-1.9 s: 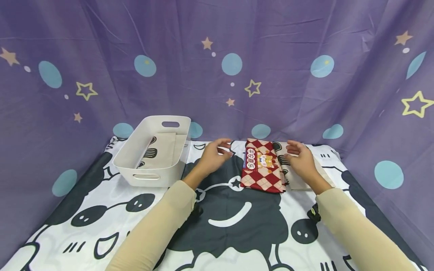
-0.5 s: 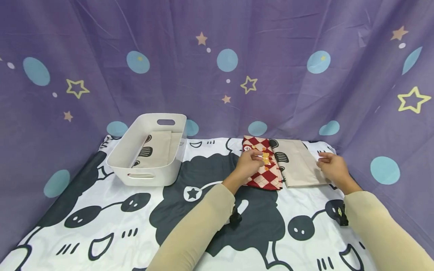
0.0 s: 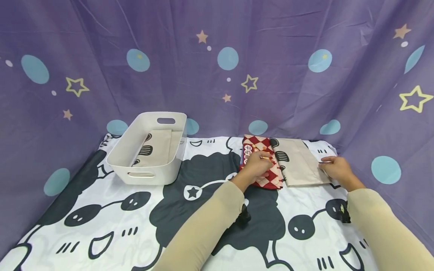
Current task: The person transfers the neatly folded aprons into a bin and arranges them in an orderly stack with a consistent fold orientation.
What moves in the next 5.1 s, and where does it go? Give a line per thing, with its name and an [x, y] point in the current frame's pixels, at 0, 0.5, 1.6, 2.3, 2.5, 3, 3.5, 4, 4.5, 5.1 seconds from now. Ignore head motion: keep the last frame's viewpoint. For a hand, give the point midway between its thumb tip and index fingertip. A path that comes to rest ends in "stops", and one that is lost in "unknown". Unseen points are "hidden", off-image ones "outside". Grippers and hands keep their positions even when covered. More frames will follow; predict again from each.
folded beige apron with black utensil print: [298, 161] [298, 161] [297, 160] [296, 160] [296, 160] [295, 155] [288, 153] [278, 150] [269, 152] [257, 152]
left hand: [268, 161] [273, 166] [276, 168] [276, 168] [276, 167] [274, 163] [266, 161] [256, 157] [245, 158] [232, 159]
right hand: [316, 163] [313, 166] [309, 167] [308, 164] [309, 163] [310, 159] [303, 156] [292, 154] [283, 155] [270, 157]

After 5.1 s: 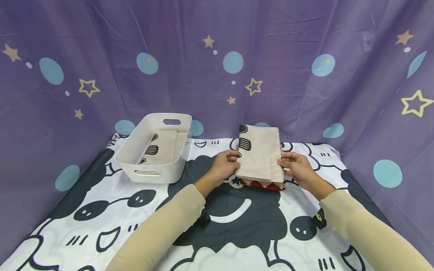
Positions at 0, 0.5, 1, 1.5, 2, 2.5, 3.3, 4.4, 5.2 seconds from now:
folded beige apron with black utensil print: [260, 153] [247, 153] [239, 150] [233, 141] [226, 134] [214, 130] [196, 126] [174, 129] [161, 130]
left hand: [235, 159] [223, 160] [215, 157] [208, 148] [200, 141] [189, 137] [171, 135] [150, 136] [139, 136]
right hand: [273, 159] [262, 158] [256, 155] [250, 146] [243, 139] [234, 134] [216, 129] [193, 132] [179, 137]

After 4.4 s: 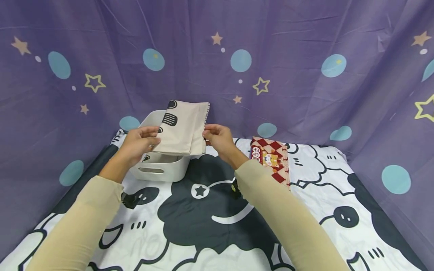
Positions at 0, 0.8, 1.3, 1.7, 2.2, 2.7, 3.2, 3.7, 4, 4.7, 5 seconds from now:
folded beige apron with black utensil print: [182, 128] [170, 129] [167, 130] [166, 131] [169, 147] stops
left hand: [155, 134] [144, 134] [141, 135] [139, 135] [135, 133] [143, 134] [156, 137] [170, 139] [177, 139] [195, 139] [203, 140]
right hand: [198, 130] [184, 135] [179, 139] [178, 139] [178, 136] [182, 135] [193, 136] [206, 136] [217, 136] [238, 135] [247, 136]

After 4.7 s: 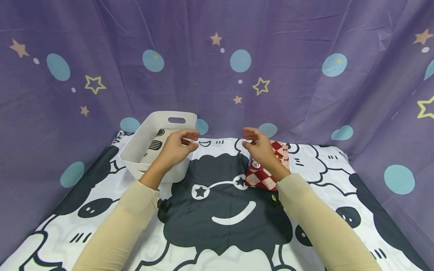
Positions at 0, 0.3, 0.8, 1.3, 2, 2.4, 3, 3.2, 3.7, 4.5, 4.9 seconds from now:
left hand: [194, 139] [202, 141] [213, 144] [219, 148] [227, 153] [231, 154] [239, 157] [241, 159] [247, 161] [248, 164] [250, 165]
right hand: [238, 136] [247, 136] [261, 139] [275, 144] [284, 152] [285, 157] [283, 158] [283, 159] [284, 156] [279, 158] [279, 160]

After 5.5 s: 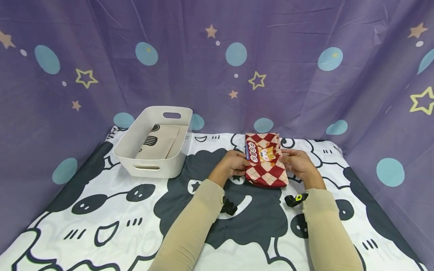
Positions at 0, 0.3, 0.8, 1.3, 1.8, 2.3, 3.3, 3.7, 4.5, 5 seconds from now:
folded red argyle apron with cartoon print: [264, 159] [264, 158] [264, 153] [264, 151] [264, 148] [261, 146] [248, 139] [242, 136] [231, 129] [220, 126]
left hand: [244, 161] [244, 160] [242, 156] [242, 154] [240, 151] [238, 150] [225, 145] [219, 141] [207, 134] [196, 131]
right hand: [274, 155] [274, 154] [274, 149] [275, 147] [275, 144] [273, 142] [261, 136] [256, 133] [245, 125] [234, 122]

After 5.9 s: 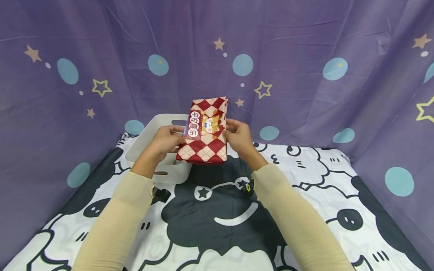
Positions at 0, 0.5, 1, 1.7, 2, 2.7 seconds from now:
folded red argyle apron with cartoon print: [205, 130] [196, 130] [187, 130] [176, 132] [172, 134] [170, 133]
left hand: [181, 135] [173, 135] [164, 134] [152, 135] [151, 136] [148, 135]
right hand: [219, 126] [211, 124] [202, 123] [187, 129] [183, 133] [183, 135]

